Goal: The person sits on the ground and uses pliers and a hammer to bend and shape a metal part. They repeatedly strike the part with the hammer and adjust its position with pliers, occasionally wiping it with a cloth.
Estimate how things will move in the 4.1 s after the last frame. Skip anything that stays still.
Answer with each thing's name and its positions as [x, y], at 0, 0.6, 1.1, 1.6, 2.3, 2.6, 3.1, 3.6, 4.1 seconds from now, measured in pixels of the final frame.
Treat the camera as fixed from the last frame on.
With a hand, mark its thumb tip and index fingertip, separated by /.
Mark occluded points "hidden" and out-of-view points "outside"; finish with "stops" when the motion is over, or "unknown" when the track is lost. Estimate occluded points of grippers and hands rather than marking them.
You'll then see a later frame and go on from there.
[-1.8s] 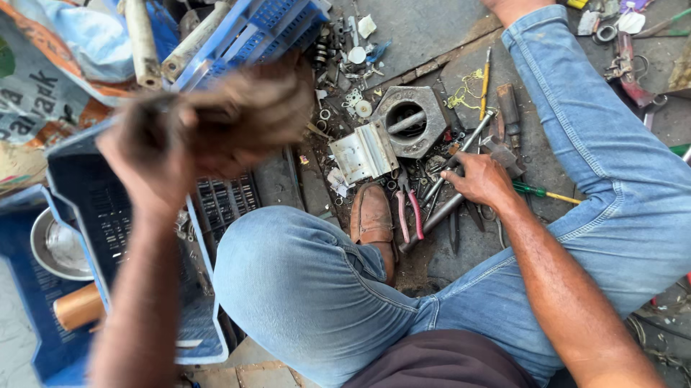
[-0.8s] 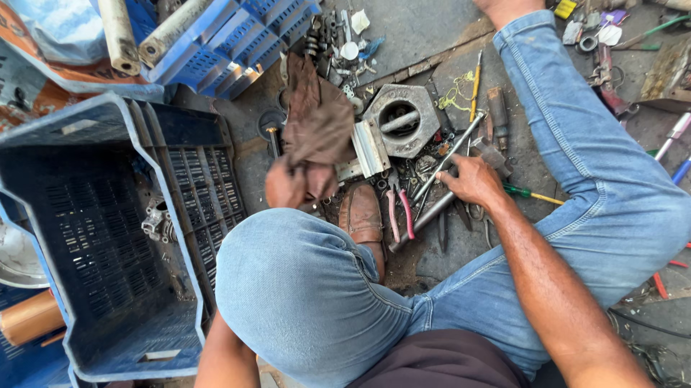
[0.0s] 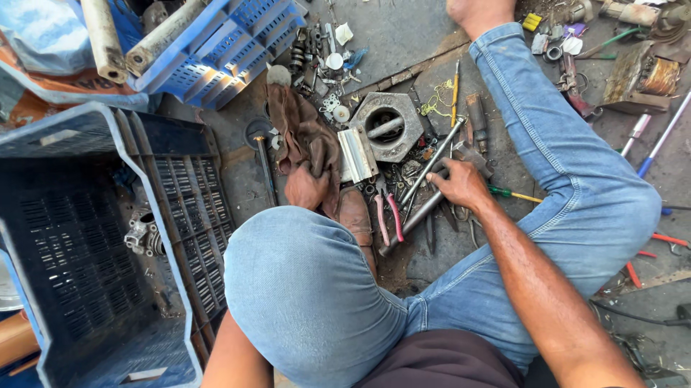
brown cloth rag: [306, 138] [306, 138] [311, 133] [312, 132] [318, 134] [315, 129] [322, 132] stops
steel-handled hammer: [441, 194] [444, 191] [462, 196] [423, 156] [473, 99] [397, 169] [410, 152] [471, 121] [439, 133]
curved finned aluminium housing: [352, 155] [349, 155] [350, 141] [347, 145] [351, 147] [350, 151] [359, 148] [355, 151] [352, 137]
left hand: [332, 173]/[304, 169] [333, 170]/[309, 168] [335, 164]/[315, 163] [335, 158]/[318, 159] [340, 159]/[324, 160] stops
right hand: [428, 177]/[439, 170] [426, 200]/[436, 206] [453, 186]/[451, 187] [420, 183]/[428, 157] [444, 178]/[450, 166] [395, 176]/[414, 171] [403, 172]/[414, 157] [430, 174]/[441, 153] [431, 183]/[444, 159]

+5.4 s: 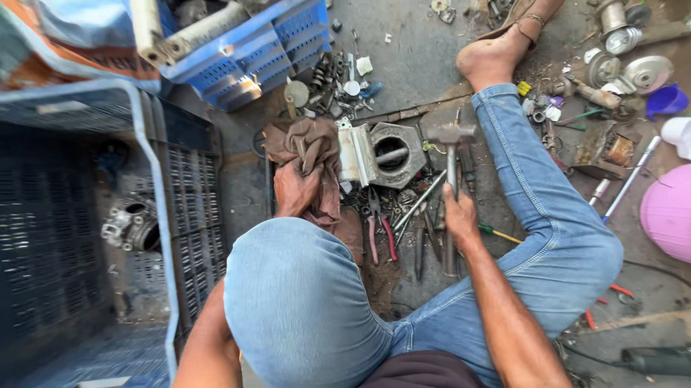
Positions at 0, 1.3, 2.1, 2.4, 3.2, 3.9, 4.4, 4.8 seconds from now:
brown cloth rag: [308, 156] [385, 192] outside stops
steel-handled hammer: [451, 183] [505, 314] [505, 314] [505, 314] [505, 314] hidden hidden hidden
curved finned aluminium housing: [353, 154] [443, 183] [492, 172] [495, 179] [474, 157] [458, 176] [422, 166] [414, 164]
left hand: [319, 165]/[309, 161] [303, 34]/[279, 49] [406, 202]/[404, 157] [408, 196]/[400, 162] [401, 188]/[423, 174] [431, 210]/[448, 133] [395, 113]/[371, 104] [388, 109]/[367, 98]
right hand: [446, 189]/[443, 204] [457, 225]/[491, 181] [484, 235]/[549, 198] [481, 239]/[548, 194] [470, 197]/[516, 154] [457, 224]/[445, 164] [461, 263]/[441, 207] [445, 259]/[436, 205]

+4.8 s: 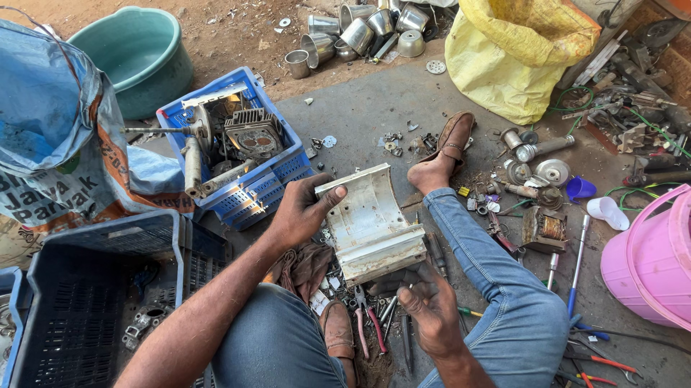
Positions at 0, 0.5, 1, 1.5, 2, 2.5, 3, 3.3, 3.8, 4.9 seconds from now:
curved finned aluminium housing: [369, 224] [371, 224] [371, 225] [390, 232] [391, 231] [393, 230] [378, 212] [381, 214] [385, 206] [379, 179]
left hand: [345, 189]/[338, 189] [345, 192]/[335, 187] [347, 194]/[338, 199] [357, 233]/[366, 200] [354, 222]/[358, 194] [359, 250]/[368, 202] [357, 227]/[360, 220] [356, 226]/[350, 216] [371, 241]/[352, 196] [355, 208]/[365, 182]
right hand: [399, 290]/[393, 257] [402, 289]/[399, 261] [398, 285]/[391, 259] [423, 258]/[397, 247] [418, 252]/[391, 247] [410, 258]/[399, 240] [410, 253]/[400, 233] [412, 251]/[408, 230] [406, 251]/[398, 239] [466, 256]/[456, 245]

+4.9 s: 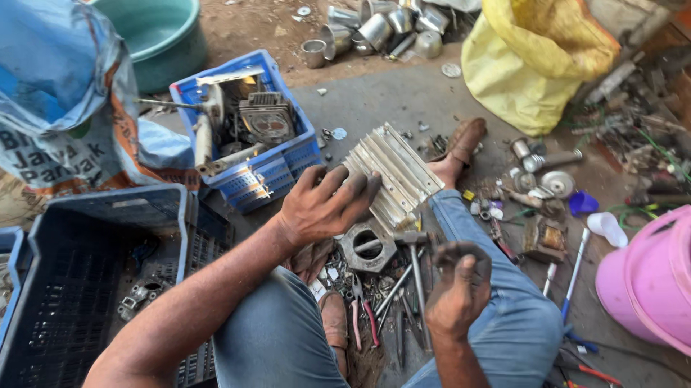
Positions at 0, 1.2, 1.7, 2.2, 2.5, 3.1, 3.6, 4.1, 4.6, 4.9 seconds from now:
curved finned aluminium housing: [393, 176] [413, 207] [415, 209] [416, 213] [408, 218] [401, 218] [398, 213] [355, 191] [330, 209] [325, 238]
left hand: [367, 203]/[380, 177] [372, 215]/[347, 141] [375, 228]/[378, 201] [376, 234]/[369, 204] [378, 246]/[363, 219] [388, 250]/[377, 200] [392, 234]/[377, 187] [363, 216]/[344, 175] [345, 226]/[316, 209] [339, 242]/[311, 242]
right hand: [471, 259]/[461, 248] [426, 245]/[428, 229] [457, 243]/[447, 215] [452, 244]/[445, 222] [429, 242]/[415, 223] [412, 242]/[401, 230] [409, 239]/[397, 225] [412, 257]/[401, 258] [417, 281]/[414, 281] [411, 285]/[411, 283]

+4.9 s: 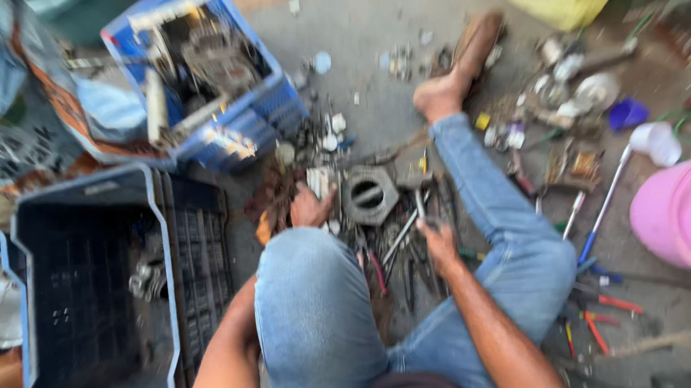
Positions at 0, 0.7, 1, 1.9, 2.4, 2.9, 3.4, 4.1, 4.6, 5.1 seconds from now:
brown cloth rag: [275, 199] [275, 199] [275, 199] [275, 199] [275, 199] [275, 199] [275, 199] [289, 205] [276, 209] [306, 205]
curved finned aluminium housing: [320, 183] [332, 200] [335, 206] [343, 204] [344, 202] [341, 206] [340, 207] stops
left hand: [335, 187]/[306, 189] [347, 217]/[312, 217] [351, 222]/[318, 224] [339, 206]/[326, 209] [340, 207]/[329, 213] [347, 209]/[331, 212] [355, 223]/[330, 209] [296, 210]/[262, 199] [306, 225]/[273, 204] [352, 254]/[324, 216]
right hand: [418, 221]/[419, 218] [402, 228]/[403, 225] [400, 229]/[403, 226] [398, 234]/[404, 228] [398, 239]/[405, 234] [395, 240]/[402, 235] [407, 240]/[422, 234] [417, 242]/[424, 242] stops

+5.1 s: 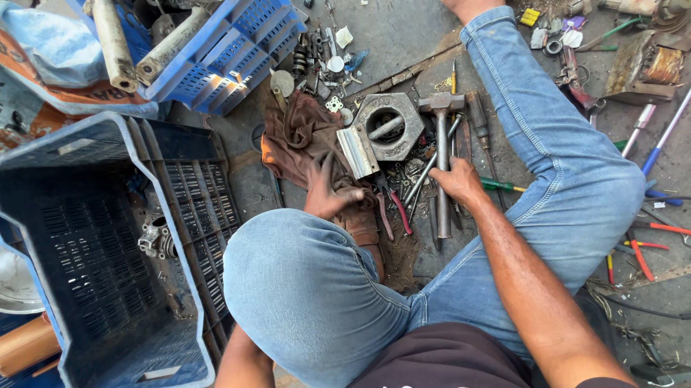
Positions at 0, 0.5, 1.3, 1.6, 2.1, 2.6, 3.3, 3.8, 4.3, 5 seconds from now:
brown cloth rag: [308, 145] [312, 145] [317, 146] [318, 152] [317, 145] [322, 148] [301, 171] [305, 165] [294, 129] [207, 84]
steel-handled hammer: [443, 153] [443, 152] [391, 166] [398, 138] [386, 140] [406, 162] [402, 180] [446, 342] stops
curved finned aluminium housing: [354, 151] [354, 151] [345, 141] [345, 145] [342, 136] [347, 139] [313, 171] [359, 183] [389, 152] [435, 116]
left hand: [365, 194]/[330, 152] [346, 184]/[325, 157] [348, 165]/[339, 156] [350, 166]/[341, 156] [351, 169]/[344, 157] [347, 172]/[341, 157] [297, 188]/[288, 167] [298, 149]/[307, 104] [274, 107]/[288, 83] [146, 57]/[132, 46]
right hand: [435, 174]/[442, 173] [431, 172]/[431, 170] [388, 187]/[401, 182] [403, 174]/[411, 160] [396, 166]/[409, 168] [409, 179]/[418, 188] [401, 188]/[423, 172] [368, 181]/[377, 113] [408, 148]/[392, 107] [436, 122]/[457, 77]

